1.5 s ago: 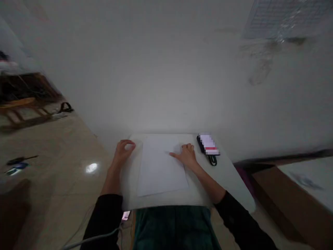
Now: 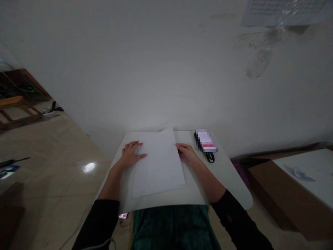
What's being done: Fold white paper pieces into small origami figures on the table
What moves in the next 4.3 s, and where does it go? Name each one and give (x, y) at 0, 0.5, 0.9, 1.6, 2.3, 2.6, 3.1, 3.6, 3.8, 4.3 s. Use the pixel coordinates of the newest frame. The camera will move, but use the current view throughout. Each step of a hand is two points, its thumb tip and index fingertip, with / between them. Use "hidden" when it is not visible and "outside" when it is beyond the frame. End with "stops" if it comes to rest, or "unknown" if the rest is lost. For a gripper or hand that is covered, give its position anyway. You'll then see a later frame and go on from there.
white paper sheet: (158, 162) (158, 162) (157, 162) (157, 162) (160, 162) (163, 152) (166, 137) (169, 139) stops
left hand: (145, 154)/(142, 144) (145, 154)/(142, 144) (160, 154)/(159, 156) (168, 148)/(167, 150) (162, 142)/(170, 151) (154, 138)/(147, 130) (153, 140)/(149, 147) (153, 141)/(154, 144) (152, 141)/(152, 145) (153, 142)/(152, 140)
right hand: (176, 145)/(175, 145) (175, 145)/(174, 145) (172, 147)/(172, 146) (169, 150)/(167, 147) (172, 149)/(170, 153) (178, 146)/(178, 148) (185, 138)/(185, 138) stops

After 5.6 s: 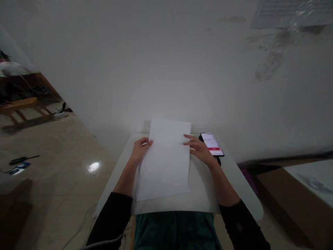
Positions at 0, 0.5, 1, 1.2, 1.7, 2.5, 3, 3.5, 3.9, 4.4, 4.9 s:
white paper sheet: (168, 147) (168, 147) (172, 136) (175, 140) (177, 148) (178, 145) (177, 144) (176, 145) (177, 144) (177, 143) (177, 141)
left hand: (154, 141)/(151, 143) (154, 141)/(150, 142) (159, 145)/(159, 142) (157, 150)/(163, 149) (174, 146)/(175, 143) (172, 141)/(168, 135) (170, 140)/(169, 136) (170, 141)/(169, 139) (173, 143)/(170, 140) (174, 145)/(171, 142) (175, 145)/(172, 144)
right hand: (186, 151)/(184, 145) (187, 150)/(184, 149) (195, 139)/(192, 139) (198, 137)/(198, 140) (196, 138)/(202, 128) (181, 144)/(185, 139) (178, 148)/(181, 141) stops

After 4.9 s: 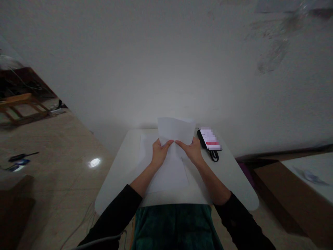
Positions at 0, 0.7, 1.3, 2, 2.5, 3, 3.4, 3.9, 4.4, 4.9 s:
white paper sheet: (175, 136) (174, 138) (175, 140) (178, 143) (173, 140) (172, 138) (169, 137) (167, 135) (163, 134) (160, 132)
left hand: (173, 140)/(170, 139) (172, 140)/(171, 140) (170, 141)/(168, 142) (172, 146)/(169, 148) (167, 141)/(164, 143) (166, 139)/(164, 141) (164, 138)/(162, 140) (162, 137)/(160, 139) (160, 135)/(158, 138) (157, 134)/(156, 136)
right hand: (176, 141)/(179, 138) (178, 141)/(179, 139) (187, 135)/(188, 133) (195, 132)/(195, 129) (185, 137)/(184, 144) (181, 138)/(179, 144) (177, 141)/(177, 146) (176, 142)/(175, 147) (173, 144)/(173, 152) (171, 145)/(171, 152)

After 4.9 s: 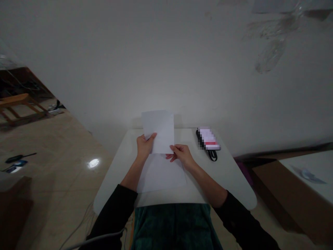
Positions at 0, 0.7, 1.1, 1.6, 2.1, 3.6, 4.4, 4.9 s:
white paper sheet: (159, 132) (158, 129) (168, 146) (170, 143) (172, 143) (166, 143) stops
left hand: (156, 134)/(154, 136) (156, 133)/(155, 133) (168, 142)/(171, 135) (169, 145)/(174, 141) (171, 145)/(175, 144) (155, 139)/(157, 140) (169, 147)/(171, 145) (163, 143)/(164, 140)
right hand: (170, 145)/(170, 152) (176, 141)/(174, 146) (181, 141)/(177, 138) (174, 146)/(170, 143) (176, 144)/(173, 144) (181, 140)/(179, 140) (176, 145)/(171, 144) (178, 143)/(173, 143)

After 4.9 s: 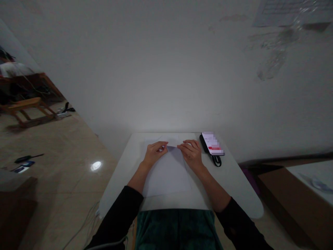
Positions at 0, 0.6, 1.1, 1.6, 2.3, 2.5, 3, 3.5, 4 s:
left hand: (167, 147)/(169, 144) (171, 149)/(176, 145) (173, 149)/(178, 148) (160, 143)/(164, 141) (172, 149)/(174, 148) (170, 149)/(172, 148) (146, 138)/(149, 137) (171, 149)/(173, 146) (168, 148)/(174, 145)
right hand: (182, 147)/(177, 147) (184, 146)/(179, 145) (178, 148)/(176, 148) (191, 141)/(190, 139) (176, 149)/(174, 149) (178, 148)/(175, 150) (188, 142)/(186, 144) (177, 147)/(176, 148) (182, 146)/(182, 147)

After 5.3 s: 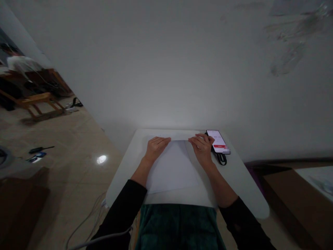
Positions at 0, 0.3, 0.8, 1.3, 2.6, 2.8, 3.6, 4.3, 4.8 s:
white paper sheet: (178, 141) (174, 142) (171, 138) (182, 142) (182, 141) (180, 142) (181, 129) (179, 137) (181, 138)
left hand: (169, 143)/(172, 140) (162, 141)/(164, 141) (149, 139)/(150, 137) (179, 144)/(181, 142) (177, 142)/(180, 141) (178, 144)/(181, 142) (165, 134)/(166, 131) (166, 133)/(167, 133) (169, 135)/(170, 135)
right hand: (191, 140)/(189, 140) (188, 142)/(186, 142) (192, 139)/(190, 140) (187, 142)/(185, 142) (188, 141)/(186, 141) (183, 144)/(180, 142) (202, 136)/(201, 135) (194, 137)/(190, 138) (194, 138)/(191, 139)

